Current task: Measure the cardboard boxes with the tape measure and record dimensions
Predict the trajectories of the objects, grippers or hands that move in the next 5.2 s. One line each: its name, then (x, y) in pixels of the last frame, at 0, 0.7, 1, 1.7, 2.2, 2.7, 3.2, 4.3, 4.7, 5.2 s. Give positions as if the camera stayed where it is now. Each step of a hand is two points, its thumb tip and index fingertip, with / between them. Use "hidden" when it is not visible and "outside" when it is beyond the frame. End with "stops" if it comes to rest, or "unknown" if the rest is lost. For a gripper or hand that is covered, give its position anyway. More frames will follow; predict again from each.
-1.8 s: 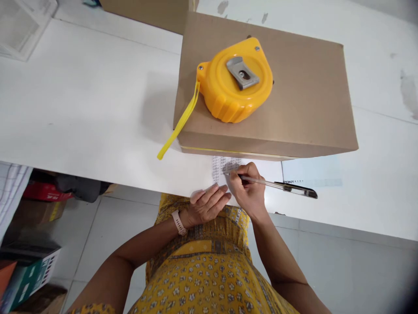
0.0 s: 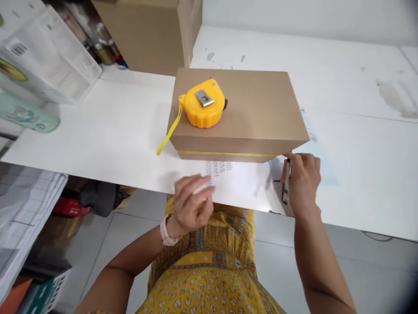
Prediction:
yellow tape measure: (204, 104) (245, 152) (230, 161) (131, 84) (145, 84) (145, 85) (203, 202) (213, 220) (164, 162) (174, 158)
cardboard box with yellow tape: (236, 115) (236, 115) (236, 115) (236, 115) (236, 115) (236, 115) (236, 115) (236, 115) (236, 116) (236, 94)
black and clear pen: (285, 181) (276, 171) stops
left hand: (209, 193)/(216, 187) (262, 154)/(244, 101) (241, 163)/(235, 116) (129, 62)/(144, 78) (141, 59)/(159, 82) (142, 64)/(159, 85) (212, 223)/(226, 174) (224, 247)/(217, 182) (173, 160)/(162, 143) (196, 161)/(175, 125)
right hand: (290, 164)/(280, 155) (331, 162)/(299, 152) (307, 150)/(280, 180) (295, 84)/(285, 107) (288, 85)/(266, 112) (285, 85)/(279, 114) (305, 19)/(300, 56) outside/(307, 26) (284, 144)/(285, 112) (314, 33)/(307, 54)

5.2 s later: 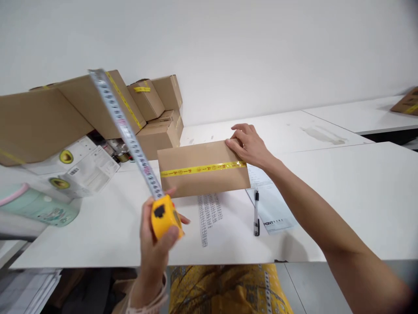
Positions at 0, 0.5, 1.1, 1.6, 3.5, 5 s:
yellow tape measure: (167, 219) (215, 243) (218, 244) (217, 245) (179, 194) (203, 173)
cardboard box with yellow tape: (204, 168) (204, 160) (204, 161) (204, 162) (221, 169) (221, 169)
black and clear pen: (257, 212) (257, 212) (257, 212) (257, 212) (253, 209) (305, 232)
left hand: (179, 218)/(166, 197) (225, 252)/(220, 226) (228, 258)/(220, 231) (227, 260)/(218, 230) (189, 204)/(176, 178) (234, 284)/(222, 238)
right hand: (228, 139)/(232, 144) (224, 135)/(221, 137) (221, 138)/(206, 135) (222, 139)/(206, 135) (243, 213)/(250, 207) (308, 233)/(296, 219)

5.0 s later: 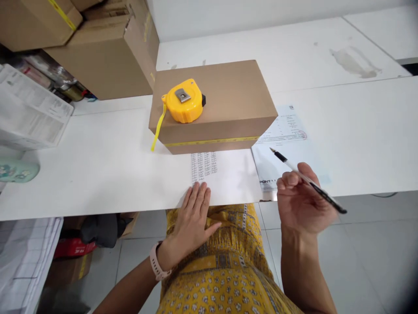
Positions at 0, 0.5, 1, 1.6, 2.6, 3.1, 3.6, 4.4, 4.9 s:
black and clear pen: (307, 181) (266, 219) (240, 188) (250, 192) (251, 194) (254, 193) (255, 192) (257, 189) (255, 181)
left hand: (221, 220)/(211, 188) (222, 219)/(219, 198) (217, 204)/(219, 198) (218, 207)/(221, 201) (220, 208)/(224, 204) (220, 210)/(224, 203) (220, 208)/(223, 202) (220, 206)/(221, 200) (219, 205)/(220, 199)
right hand: (310, 182)/(300, 167) (288, 211)/(254, 199) (215, 182)/(217, 179) (216, 185)/(223, 191) (216, 187)/(220, 191) (217, 185)/(223, 191) (217, 186)/(224, 191) (220, 183)/(226, 189) (219, 181)/(227, 186)

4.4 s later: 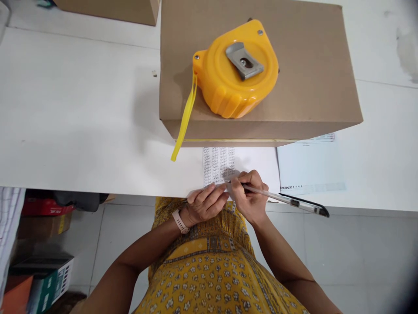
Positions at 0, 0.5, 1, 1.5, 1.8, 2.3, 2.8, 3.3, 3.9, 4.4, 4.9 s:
yellow tape measure: (238, 70) (238, 70) (238, 70) (238, 70) (238, 70) (238, 70) (238, 70) (238, 70) (238, 70) (238, 70) (324, 95)
black and clear pen: (282, 198) (282, 189) (279, 190) (281, 192) (281, 193) (281, 191) (284, 192) (281, 196) (311, 164) (293, 159) (293, 159)
left hand: (225, 200)/(228, 196) (225, 199)/(227, 195) (223, 200)/(227, 195) (223, 201)/(227, 195) (224, 200)/(227, 194) (225, 200)/(227, 195) (226, 200)/(227, 195) (225, 199)/(227, 196) (225, 200)/(228, 196) (239, 135)/(240, 59) unknown
right hand: (233, 179)/(241, 188) (233, 177)/(243, 185) (231, 177)/(240, 185) (232, 178)/(241, 187) (233, 177)/(242, 186) (233, 178)/(242, 186) (234, 177)/(243, 185) (234, 177)/(243, 186) (312, 148)/(299, 139) (322, 150)/(326, 132) unknown

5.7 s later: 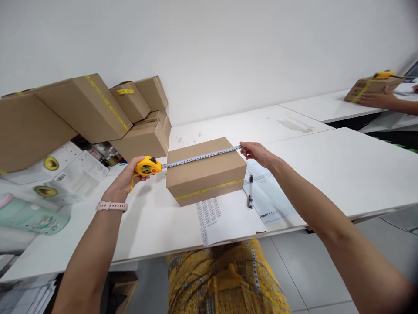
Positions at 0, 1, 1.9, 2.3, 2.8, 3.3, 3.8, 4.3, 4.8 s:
yellow tape measure: (148, 167) (154, 168) (154, 167) (223, 218) (232, 209) (231, 210) (168, 215) (156, 180) (218, 205)
cardboard box with yellow tape: (205, 170) (205, 170) (205, 170) (205, 170) (205, 170) (205, 170) (205, 169) (201, 153) (199, 149)
left hand: (148, 158)/(151, 161) (150, 156)/(156, 161) (151, 158)/(158, 161) (216, 211)/(220, 197) (225, 194)/(232, 194) (225, 195)/(231, 193) (167, 207)/(164, 197) (157, 175)/(160, 163) (217, 196)/(217, 185)
right hand: (237, 142)/(245, 150) (226, 146)/(229, 152) (230, 144)/(236, 151) (203, 133)/(207, 139) (197, 143)/(210, 144) (201, 132)/(203, 139) (240, 151)/(232, 149) (216, 123)/(219, 131) (210, 123)/(208, 128)

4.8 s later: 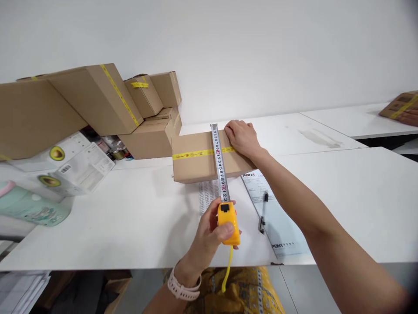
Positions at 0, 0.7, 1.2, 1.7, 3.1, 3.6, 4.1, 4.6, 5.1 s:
yellow tape measure: (228, 223) (237, 221) (239, 222) (237, 224) (239, 299) (210, 269) (191, 172) stops
cardboard box with yellow tape: (213, 155) (212, 154) (212, 154) (212, 155) (214, 171) stops
black and clear pen: (264, 212) (264, 212) (264, 212) (264, 212) (264, 212) (264, 212) (274, 212) (298, 259) (260, 242)
left hand: (234, 223)/(232, 204) (244, 223)/(237, 203) (244, 227)/(237, 204) (244, 229)/(239, 209) outside/(240, 261) (217, 296)/(199, 242) (200, 185)/(191, 168) (223, 277)/(221, 247) (232, 265)/(231, 247)
right hand: (228, 127)/(225, 132) (225, 128)/(213, 129) (226, 128)/(214, 129) (228, 130)/(215, 129) (298, 193)/(279, 187) (261, 221)/(263, 218) (273, 217)/(267, 209) (308, 259)/(307, 270) (239, 228)/(237, 231)

